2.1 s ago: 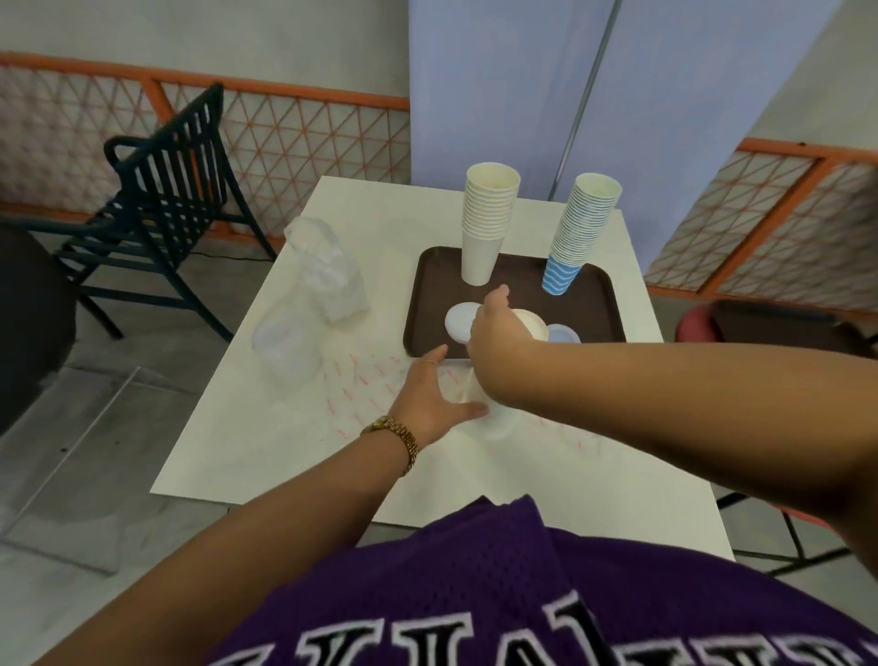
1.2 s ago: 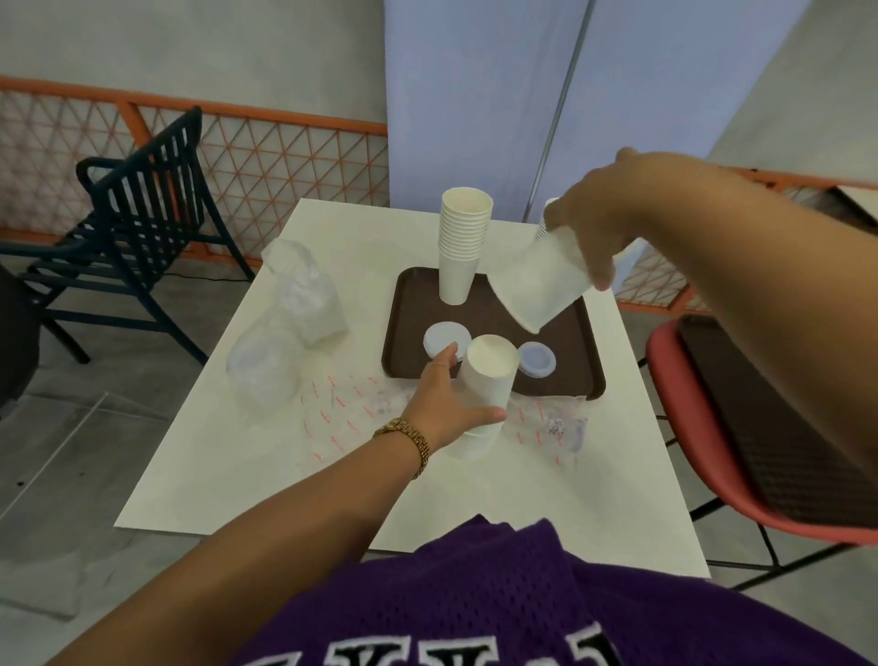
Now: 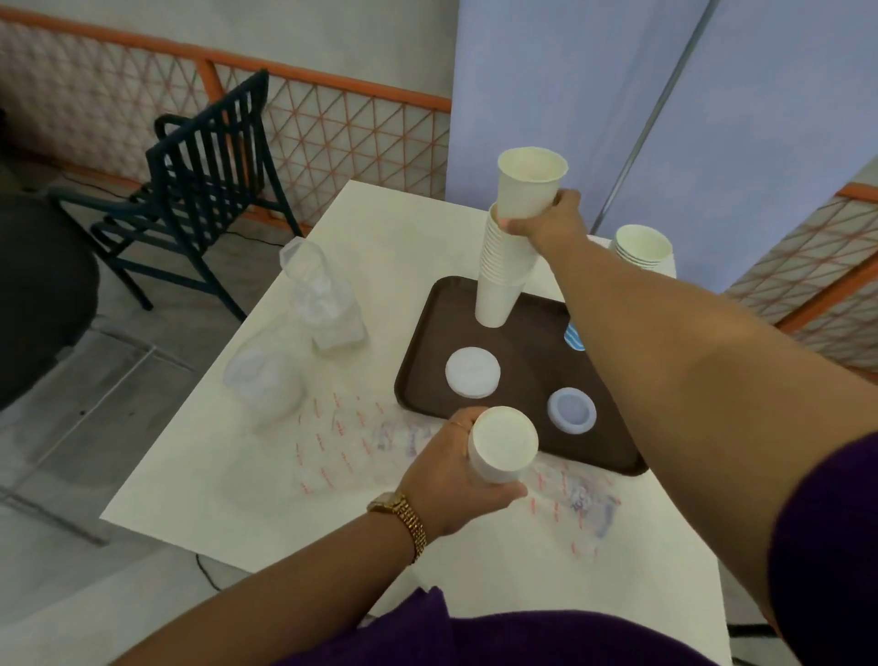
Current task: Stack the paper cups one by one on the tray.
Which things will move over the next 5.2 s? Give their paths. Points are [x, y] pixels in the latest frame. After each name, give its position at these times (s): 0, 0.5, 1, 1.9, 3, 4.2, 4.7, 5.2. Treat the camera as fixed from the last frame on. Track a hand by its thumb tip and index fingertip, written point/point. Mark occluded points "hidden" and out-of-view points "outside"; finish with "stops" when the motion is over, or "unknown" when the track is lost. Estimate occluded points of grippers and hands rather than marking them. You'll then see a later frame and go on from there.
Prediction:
white paper cup: [527, 192] [517, 223] [517, 223] [517, 223] hidden hidden hidden hidden
white paper cup: [501, 448] [502, 446] [481, 491] [500, 449] [561, 155] [526, 217] stops
white paper cup: hidden hidden hidden [478, 490] [501, 444] [501, 467] [512, 446] [524, 425]
left hand: [526, 483]/[498, 411] [526, 488]/[496, 412] [492, 510]/[458, 419] [497, 518]/[458, 419] [522, 483]/[501, 405] [522, 487]/[492, 412] unknown
right hand: [495, 217]/[552, 196] [497, 314]/[511, 294] [492, 484]/[470, 421] [540, 417]/[535, 376] [513, 201]/[578, 164] [488, 466]/[490, 425] unknown

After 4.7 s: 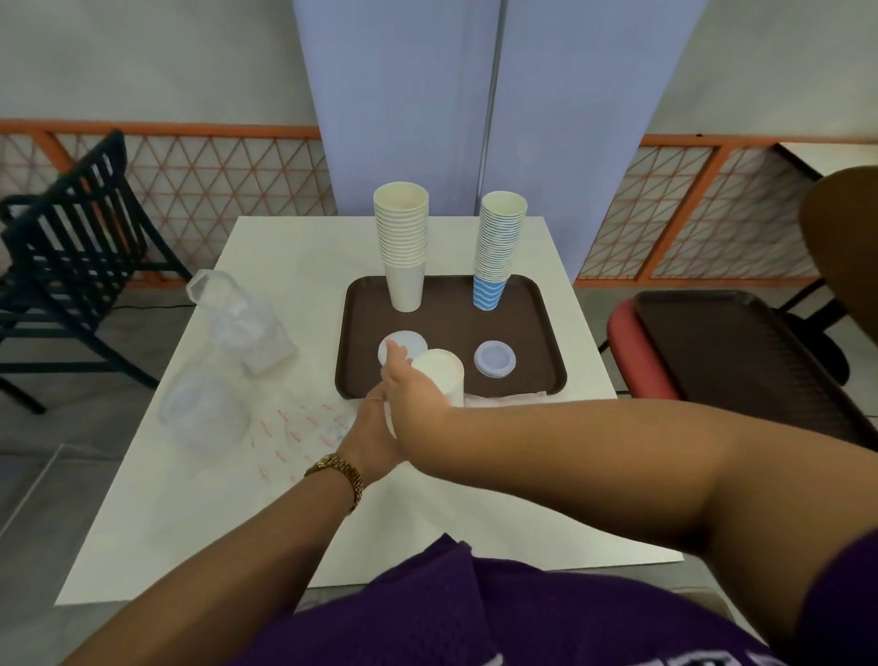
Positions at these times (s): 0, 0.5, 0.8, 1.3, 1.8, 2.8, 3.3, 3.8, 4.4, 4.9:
white paper cup: [438, 376] [442, 355] [449, 323] [457, 243] [418, 140] [398, 194] stops
two nested white paper cups: hidden [428, 427] [432, 392] [437, 389] [435, 383] [437, 386] [440, 383] [435, 375] [463, 309] [455, 236]

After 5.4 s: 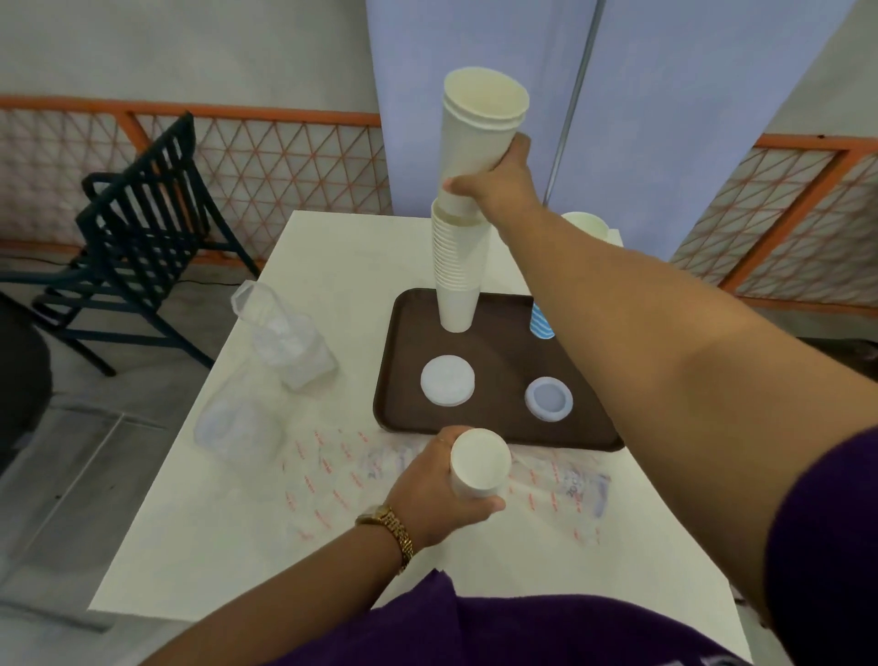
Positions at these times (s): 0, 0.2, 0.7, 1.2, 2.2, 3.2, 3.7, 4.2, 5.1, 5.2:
two nested white paper cups: [476, 137] [467, 164] [458, 206] [458, 206] [458, 206] [458, 206] hidden hidden hidden hidden
white paper cup: [479, 466] [478, 465] [478, 463] [477, 478] [476, 466] [503, 173] [466, 172] [462, 199] stops
white paper cup: hidden hidden hidden hidden [463, 518] [483, 457] [481, 454] [481, 456] [454, 508] [459, 509]
left hand: [507, 499]/[480, 430] [505, 500]/[479, 433] [504, 501]/[478, 431] [470, 528]/[436, 438] [467, 524]/[430, 441] [500, 494]/[476, 426] [499, 488]/[479, 425] [501, 497]/[476, 426] [444, 537]/[399, 457] [451, 537]/[405, 455]
right hand: [446, 181]/[500, 144] [437, 201]/[492, 169] [452, 292]/[473, 257] [432, 456]/[449, 403] [481, 429]/[472, 387] [471, 229]/[520, 184] [437, 209]/[491, 181] [434, 349]/[441, 314] [464, 485]/[462, 454] [469, 463]/[467, 439]

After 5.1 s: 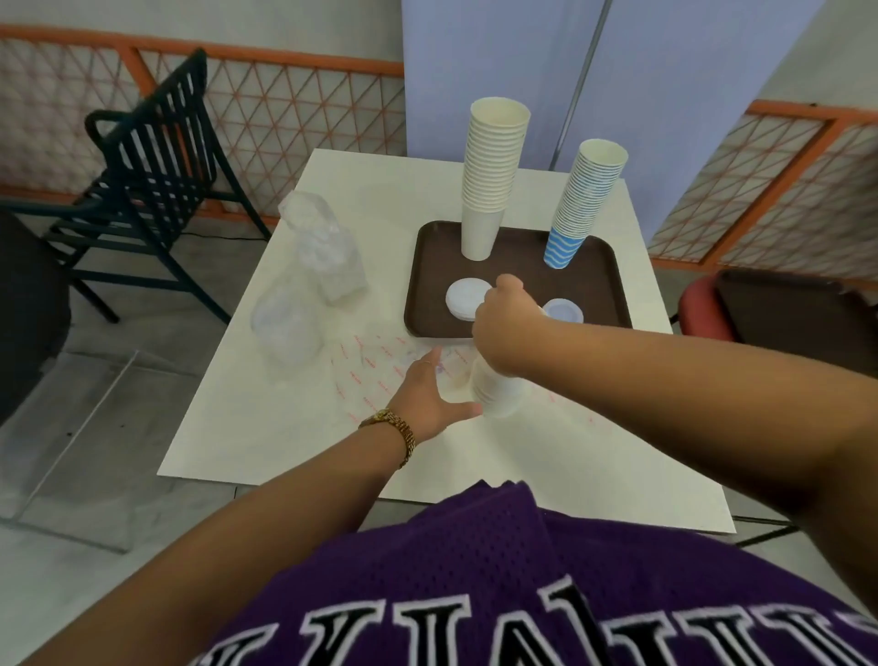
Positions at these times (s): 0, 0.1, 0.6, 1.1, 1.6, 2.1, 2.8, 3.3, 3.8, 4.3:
white paper cup: [497, 368] [503, 363] [593, 296] [572, 223] [540, 69] [515, 75] [505, 108] stops
white paper cup: hidden hidden [516, 345] [517, 350] [514, 354] [515, 355] [510, 365] [520, 352] [539, 316] [535, 256]
two nested white paper cups: hidden hidden hidden hidden hidden hidden hidden hidden [507, 378] [517, 360]
left hand: [482, 403]/[438, 346] [489, 402]/[443, 344] [533, 389]/[500, 325] [538, 381]/[509, 328] [540, 378]/[512, 326] [541, 377]/[517, 325] [525, 399]/[497, 338] [500, 413]/[466, 355] [509, 406]/[475, 350] [536, 386]/[507, 335]
right hand: [501, 358]/[497, 338] [508, 335]/[504, 321] [619, 312]/[606, 258] [569, 272]/[571, 226] [500, 130]/[546, 89] [487, 112]/[537, 96] [490, 323]/[486, 295] [504, 380]/[488, 349] [569, 317]/[551, 273] [537, 290]/[549, 237]

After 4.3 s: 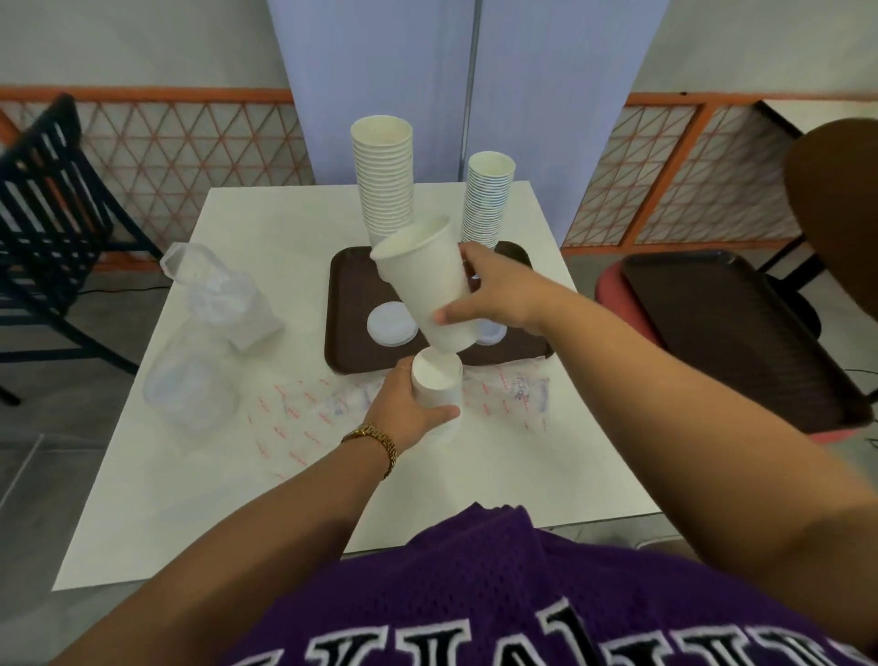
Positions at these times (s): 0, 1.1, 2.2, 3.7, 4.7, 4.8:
white paper cup: [429, 282] [380, 126] [380, 126] [380, 126] hidden hidden
two nested white paper cups: [438, 384] [438, 382] [446, 374] [431, 204] [379, 115] [379, 115]
left hand: [459, 409]/[425, 360] [459, 401]/[428, 353] [411, 444]/[371, 394] [461, 415]/[436, 366] stops
right hand: [433, 318]/[441, 260] [384, 161]/[438, 139] [441, 410]/[416, 379] [409, 247]/[436, 190] [386, 186]/[425, 156] [387, 209]/[407, 183]

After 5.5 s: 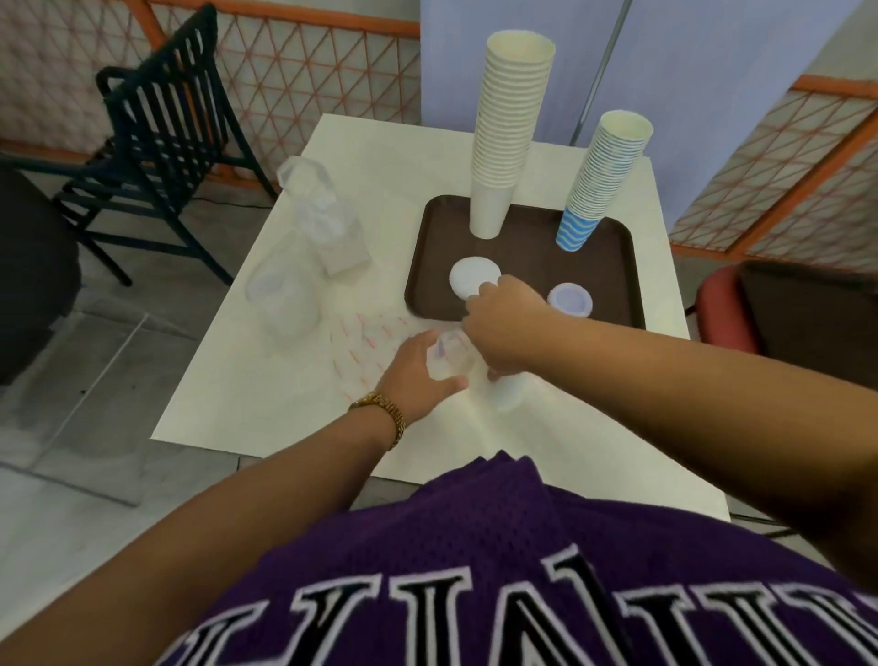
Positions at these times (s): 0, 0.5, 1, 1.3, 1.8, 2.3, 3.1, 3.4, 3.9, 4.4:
white paper cup: [503, 376] [515, 376] [566, 334] [586, 270] [551, 119] outside [522, 39] stops
short stack of white paper cups: hidden hidden [513, 384] [528, 367] [523, 363] [523, 363] [518, 364] [516, 392] [526, 387] [537, 237]
left hand: [463, 379]/[444, 336] [468, 397]/[441, 345] [518, 399]/[488, 329] [539, 398]/[524, 340] [536, 390]/[518, 343] [539, 388]/[521, 340] [520, 390]/[495, 332] [456, 376]/[432, 335] [415, 376]/[422, 358] [418, 365]/[424, 361]
right hand: [485, 369]/[470, 329] [522, 366]/[519, 340] [614, 346]/[582, 293] [593, 311]/[586, 263] [519, 170]/[556, 119] [502, 13]/outside [492, 336]/[494, 304] [491, 393]/[483, 350] [540, 402]/[535, 364] [545, 251]/[538, 221]

